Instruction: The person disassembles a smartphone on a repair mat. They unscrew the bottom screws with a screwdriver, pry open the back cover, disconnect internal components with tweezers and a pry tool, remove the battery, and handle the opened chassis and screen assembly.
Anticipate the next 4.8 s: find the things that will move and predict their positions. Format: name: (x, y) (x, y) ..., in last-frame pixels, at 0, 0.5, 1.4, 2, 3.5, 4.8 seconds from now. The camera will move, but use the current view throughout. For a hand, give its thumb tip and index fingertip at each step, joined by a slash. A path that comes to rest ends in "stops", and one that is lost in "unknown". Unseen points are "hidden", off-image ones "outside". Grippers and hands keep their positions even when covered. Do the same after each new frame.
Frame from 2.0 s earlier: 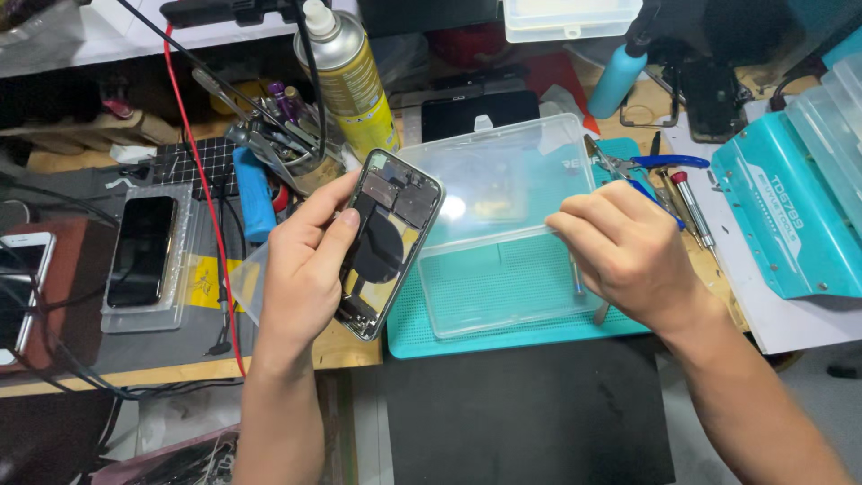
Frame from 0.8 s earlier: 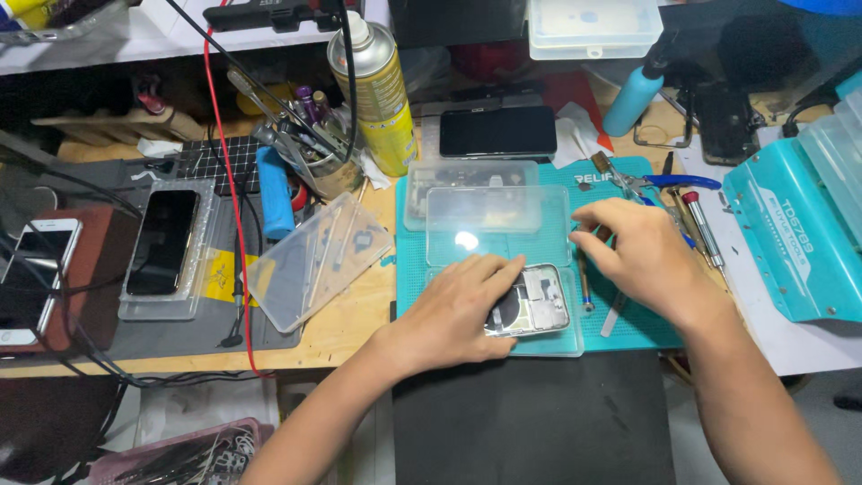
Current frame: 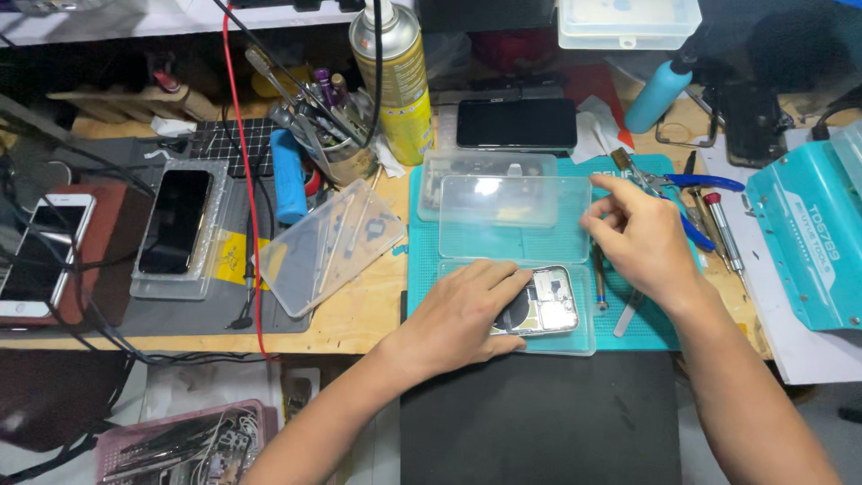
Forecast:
phone back housing with round charging coil: (519, 302) (450, 348) (668, 246) (612, 223) outside (716, 10)
clear hinged plastic box: (516, 265) (462, 307) (670, 249) (614, 226) outside (724, 9)
smartphone body with battery: (516, 125) (516, 125) (516, 125) (516, 125) (516, 125) outside
black smartphone screen assembly: (516, 123) (516, 123) (516, 123) (516, 123) (516, 123) outside
left hand: (514, 348)/(529, 269) (432, 379)/(426, 329) (690, 291)/(665, 236) (613, 252)/(607, 202) outside outside
right hand: (589, 222)/(596, 179) (533, 271)/(536, 211) (727, 289)/(725, 226) (652, 261)/(643, 197) outside outside

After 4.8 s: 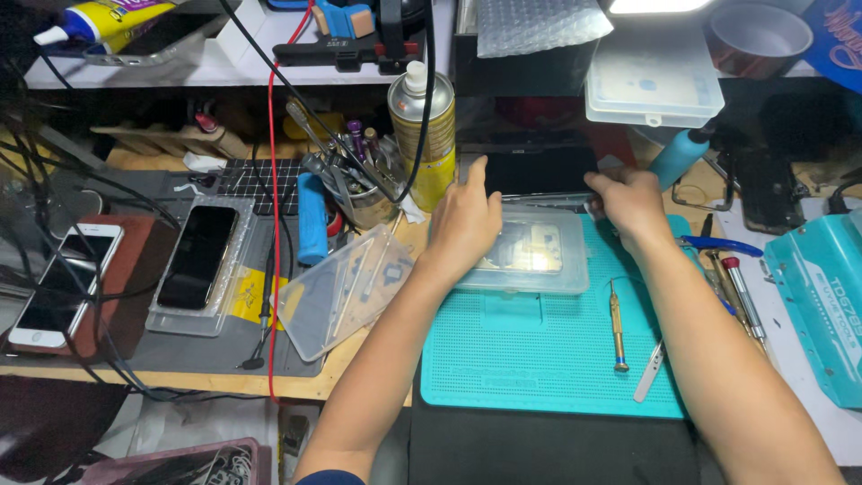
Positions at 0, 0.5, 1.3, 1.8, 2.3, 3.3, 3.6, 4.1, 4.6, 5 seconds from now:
smartphone body with battery: (539, 174) (578, 173) (469, 349) (470, 382) (514, 377) (537, 420) stops
black smartphone screen assembly: (539, 171) (574, 171) (449, 362) (450, 403) (507, 389) (556, 349) (556, 352) (541, 374) (531, 398) (533, 409)
gold precision screwdriver: (617, 327) (617, 327) (555, 309) (641, 402) stops
left hand: (496, 197)/(480, 157) (500, 220)/(479, 164) (425, 404)/(434, 319) (408, 446)/(418, 364) (462, 426)/(471, 344) (492, 334)/(497, 321) (495, 340)/(500, 317) (475, 363)/(482, 338) (464, 383)/(474, 359) (464, 394)/(475, 372)
right hand: (586, 174)/(587, 178) (640, 175)/(634, 149) (535, 339)/(542, 316) (500, 446)/(489, 367) (559, 431)/(546, 349) (658, 364)/(661, 350) (625, 378)/(611, 394) (539, 421)/(534, 413) (528, 445)/(519, 433) (521, 437)/(520, 433)

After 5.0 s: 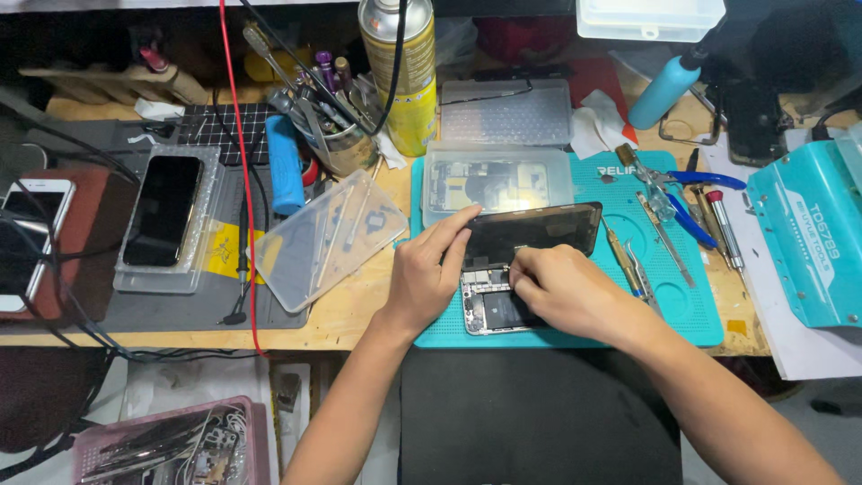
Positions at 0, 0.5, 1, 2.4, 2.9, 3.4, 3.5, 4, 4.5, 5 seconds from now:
black smartphone screen assembly: (531, 234) (531, 243) (514, 252) (557, 299) (565, 311) (569, 318) (570, 320) (570, 328) (571, 334) (574, 338)
curved metal tweezers: (642, 279) (642, 279) hidden (587, 364) (589, 372) (591, 380) (592, 382) (591, 390) (591, 399) (592, 405)
left hand: (464, 232)/(474, 207) (465, 244)/(474, 218) (456, 249)/(456, 221) (542, 335)/(539, 261) (551, 347)/(549, 271) (554, 354)/(554, 278) (554, 356)/(553, 281) (554, 363)/(555, 290) (552, 366)/(554, 294) (569, 386)/(576, 310)
right hand: (519, 276)/(516, 277) (511, 295)/(532, 284) (609, 256)/(624, 247) (601, 387)/(595, 362) (604, 395)/(600, 376) (604, 405)/(602, 388) (604, 409)/(602, 390) (607, 417)/(604, 397) (603, 426)/(603, 408) (605, 433)/(606, 415)

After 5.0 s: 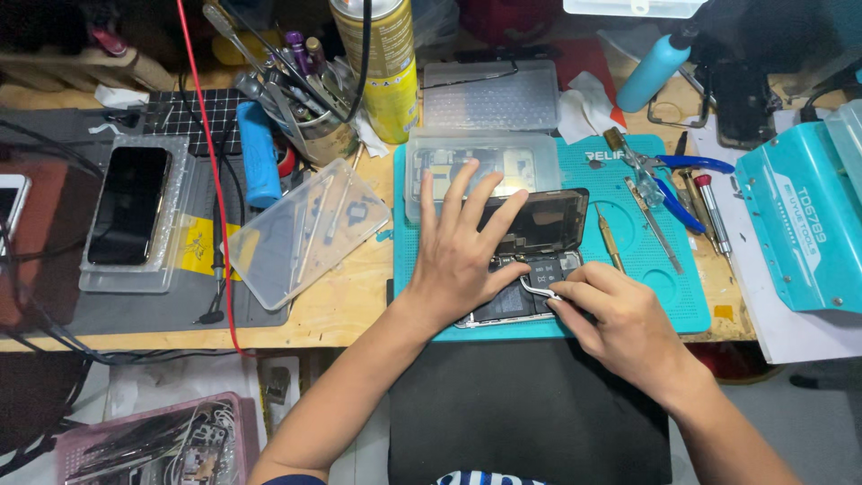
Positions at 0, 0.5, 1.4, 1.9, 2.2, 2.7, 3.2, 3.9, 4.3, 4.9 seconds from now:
black smartphone screen assembly: (525, 224) (526, 233) (522, 229) (523, 226) (526, 226) (522, 232) (521, 233) (519, 234) (518, 227) (529, 206)
curved metal tweezers: (547, 292) (549, 300) (544, 297) (545, 292) (547, 292) (544, 297) (543, 299) (536, 298) (536, 277) (538, 259)
left hand: (525, 272)/(524, 192) (514, 268)/(506, 186) (512, 273)/(497, 173) (512, 271)/(500, 172) (514, 272)/(501, 172) (512, 275)/(497, 177) (510, 275)/(496, 177) (495, 258)/(477, 165) (491, 269)/(470, 179) (497, 257)/(469, 165)
right hand: (554, 306)/(555, 290) (556, 314)/(556, 298) (552, 309)/(553, 293) (556, 304)/(558, 292) (559, 302)/(559, 291) (551, 308)/(553, 294) (551, 311)/(554, 298) (546, 310)/(545, 294) (545, 285)/(541, 272) (546, 266)/(546, 254)

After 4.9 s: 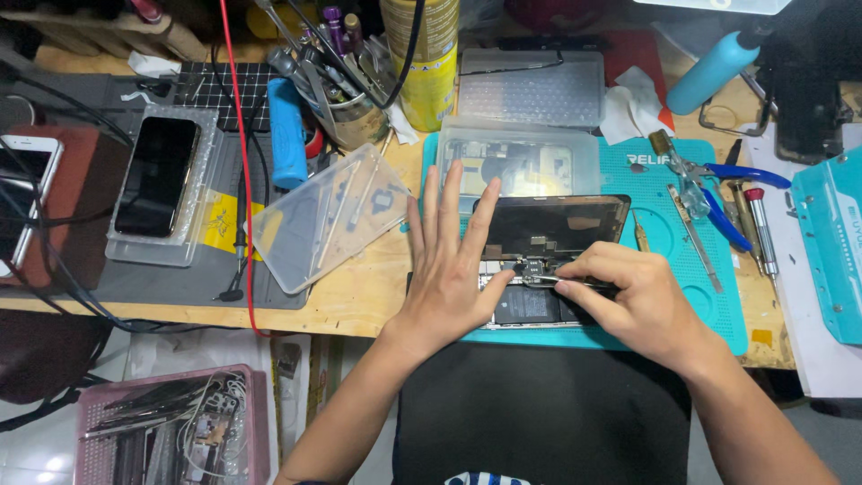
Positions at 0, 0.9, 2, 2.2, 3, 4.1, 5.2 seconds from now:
smartphone body with battery: (544, 295) (544, 295) (544, 295) (544, 295) (541, 308) (561, 277) (542, 225)
black smartphone screen assembly: (551, 228) (555, 225) (579, 233) (550, 201) (500, 211) stops
curved metal tweezers: (555, 280) (569, 273) (725, 229) (686, 192) (661, 283) (712, 284) (621, 287)
left hand: (512, 275)/(490, 180) (515, 259)/(510, 172) (486, 229)/(478, 167) (473, 209)/(434, 147) (567, 354)/(561, 282) (558, 370)/(580, 301) (544, 245)/(550, 227)
right hand: (563, 288)/(563, 275) (574, 283)/(577, 268) (674, 235)/(663, 236) (639, 195)/(629, 197) (653, 298)/(646, 292) (682, 296)/(664, 301) (574, 296)/(568, 282)

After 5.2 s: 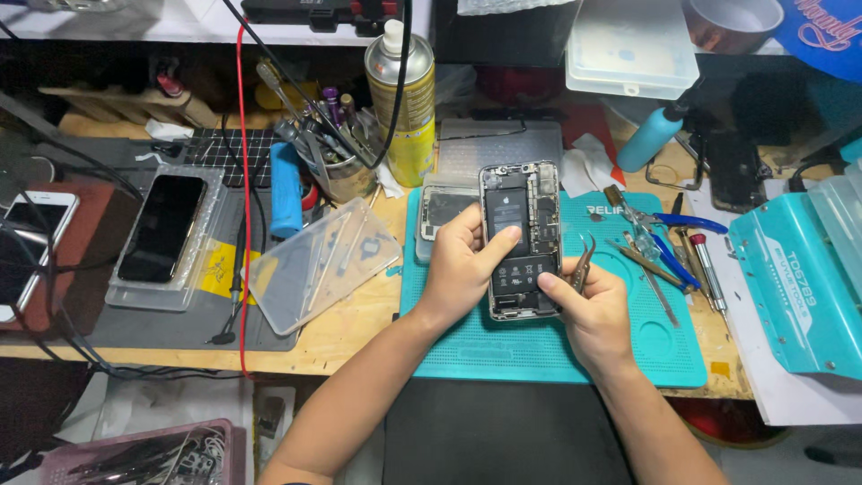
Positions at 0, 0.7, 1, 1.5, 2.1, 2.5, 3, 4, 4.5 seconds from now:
smartphone body with battery: (521, 241) (501, 244) (497, 245) (505, 258) (512, 258) (523, 242) (514, 238) (502, 228) (502, 226)
curved metal tweezers: (582, 269) (598, 275) (595, 281) (599, 283) (604, 268) (606, 270) (575, 259) (553, 247) (553, 242)
left hand: (516, 231)/(520, 218) (491, 210)/(513, 209) (485, 216)/(520, 209) (495, 219)/(530, 210) (500, 220)/(524, 218) (513, 211)/(519, 202) (504, 215)/(499, 197) (491, 210)/(482, 188) (490, 209)/(481, 184)
right hand: (545, 279)/(539, 270) (591, 286)/(550, 274) (578, 281)/(551, 276) (576, 282)/(554, 278) (588, 278)/(572, 259) (576, 267)/(572, 242) (570, 268)/(565, 233) (549, 253)/(550, 225) (547, 250)/(550, 221)

